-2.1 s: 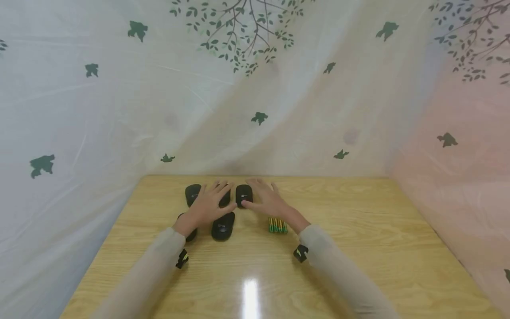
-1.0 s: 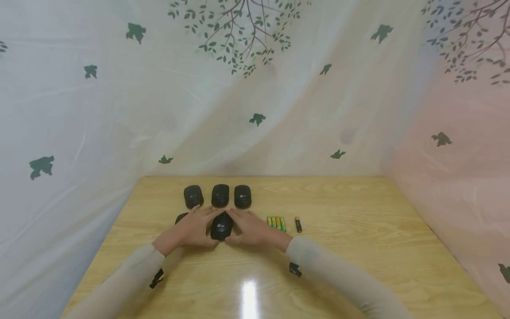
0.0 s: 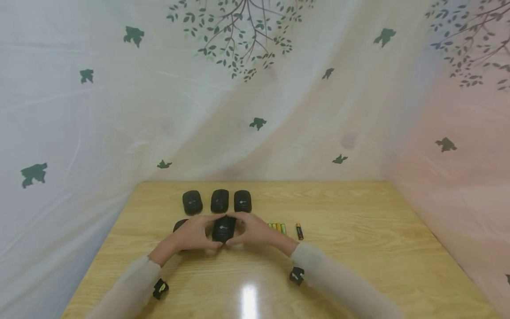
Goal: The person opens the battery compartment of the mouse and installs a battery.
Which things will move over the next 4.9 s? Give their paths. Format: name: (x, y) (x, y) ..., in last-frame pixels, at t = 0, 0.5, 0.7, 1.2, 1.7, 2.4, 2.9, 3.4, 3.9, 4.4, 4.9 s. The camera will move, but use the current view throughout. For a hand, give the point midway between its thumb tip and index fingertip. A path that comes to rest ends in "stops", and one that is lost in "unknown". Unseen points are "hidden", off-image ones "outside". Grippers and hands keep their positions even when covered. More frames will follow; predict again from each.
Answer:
black wireless mouse: (224, 229) (231, 200) (238, 193) (251, 191) (253, 193) (254, 193) (257, 199) (256, 201) (249, 194) (245, 192) (245, 192)
black battery cover: hidden hidden hidden (253, 178) (255, 180) (256, 179) (262, 175) (280, 171) (293, 183) (301, 198) (303, 202)
left hand: (226, 228) (235, 199) (240, 193) (251, 179) (252, 182) (254, 183) (260, 190) (260, 190) (250, 184) (245, 181) (245, 181)
right hand: (226, 228) (236, 198) (243, 189) (256, 178) (256, 179) (257, 179) (263, 176) (281, 172) (294, 183) (302, 199) (304, 202)

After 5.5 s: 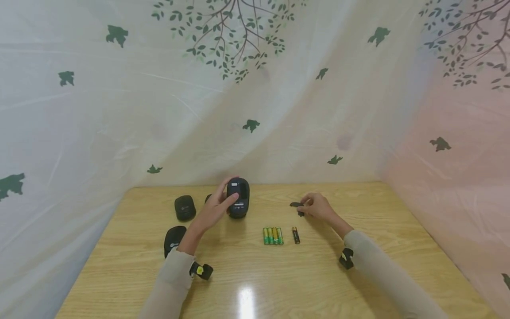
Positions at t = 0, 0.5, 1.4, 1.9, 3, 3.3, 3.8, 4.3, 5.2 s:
black wireless mouse: (238, 197) (238, 197) (237, 196) (238, 197) (244, 195) (245, 195) stops
black and gold battery: (296, 235) (296, 235) (295, 232) (289, 220) (271, 188) (264, 186) (258, 188) stops
left hand: (239, 185) (238, 184) (236, 183) (237, 183) (246, 183) (248, 185) stops
right hand: (300, 206) (294, 211) (291, 235) (287, 223) (269, 184) (265, 182) (260, 185) (255, 189) (255, 185)

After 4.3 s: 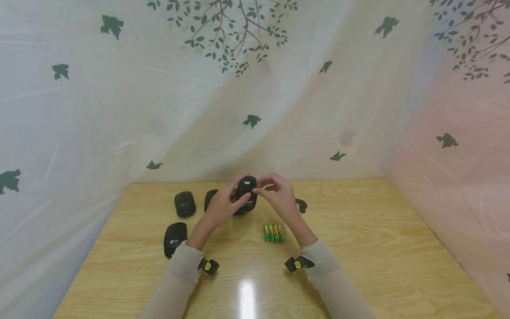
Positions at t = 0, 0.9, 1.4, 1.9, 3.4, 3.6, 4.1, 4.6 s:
right hand: (256, 186) (255, 182) (256, 184) (255, 185) (279, 181) (288, 186) (301, 201) (299, 205)

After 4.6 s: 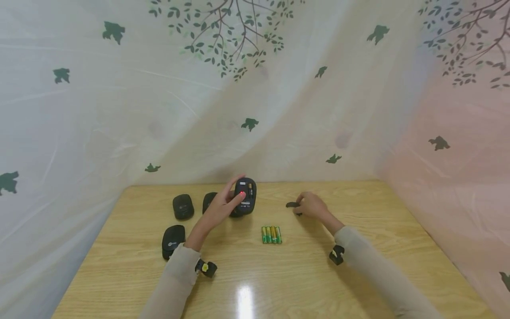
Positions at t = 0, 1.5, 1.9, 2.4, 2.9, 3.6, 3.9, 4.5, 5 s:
black battery cover: (295, 206) (265, 183) (260, 178) (255, 177) (254, 177) (252, 178) (252, 178) (250, 179) (246, 181)
right hand: (296, 207) (266, 182) (262, 178) (256, 179) (255, 179) (253, 178) (254, 179) (251, 180) (247, 185)

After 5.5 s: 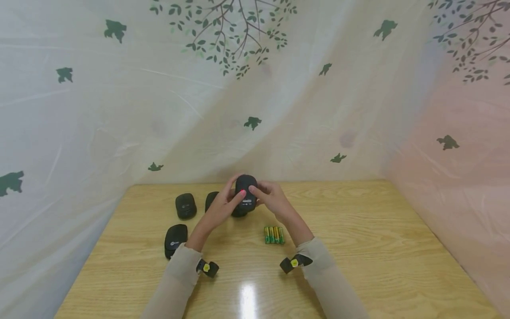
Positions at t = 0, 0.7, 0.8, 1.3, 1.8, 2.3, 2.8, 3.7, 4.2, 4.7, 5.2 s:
black wireless mouse: (246, 193) (246, 195) (246, 196) (240, 206) (228, 217) (221, 231) (218, 234) stops
black battery cover: (248, 181) (248, 182) (248, 183) (244, 194) hidden hidden hidden hidden hidden hidden hidden
left hand: (246, 183) (245, 183) (245, 185) (241, 199) (229, 212) (225, 227) (221, 231) (220, 236) (219, 235) (204, 223) (185, 229)
right hand: (249, 186) (250, 191) (249, 192) (243, 200) (235, 214) (228, 227) (224, 232) (224, 237) (223, 237) (204, 232) (186, 233)

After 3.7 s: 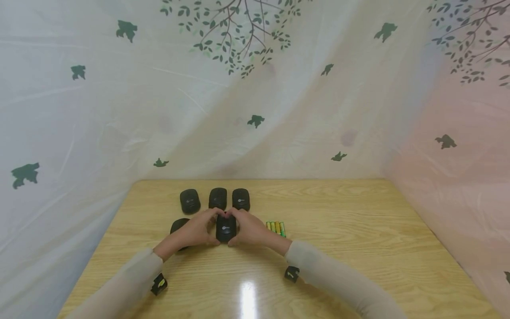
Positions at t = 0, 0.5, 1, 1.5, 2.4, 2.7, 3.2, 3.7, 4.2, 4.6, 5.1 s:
black wireless mouse: (181, 233) (181, 233) (181, 233) (181, 233) (181, 235) (182, 234) (189, 221) (215, 198) (237, 183) (246, 182) (251, 185)
left hand: (223, 230) (223, 230) (209, 218) (190, 223) (185, 235) (186, 234) (194, 221) (219, 197) (238, 177) (245, 173) (251, 174)
right hand: (228, 231) (227, 231) (208, 226) (191, 227) (188, 232) (187, 231) (197, 219) (222, 196) (243, 179) (253, 171) (258, 171)

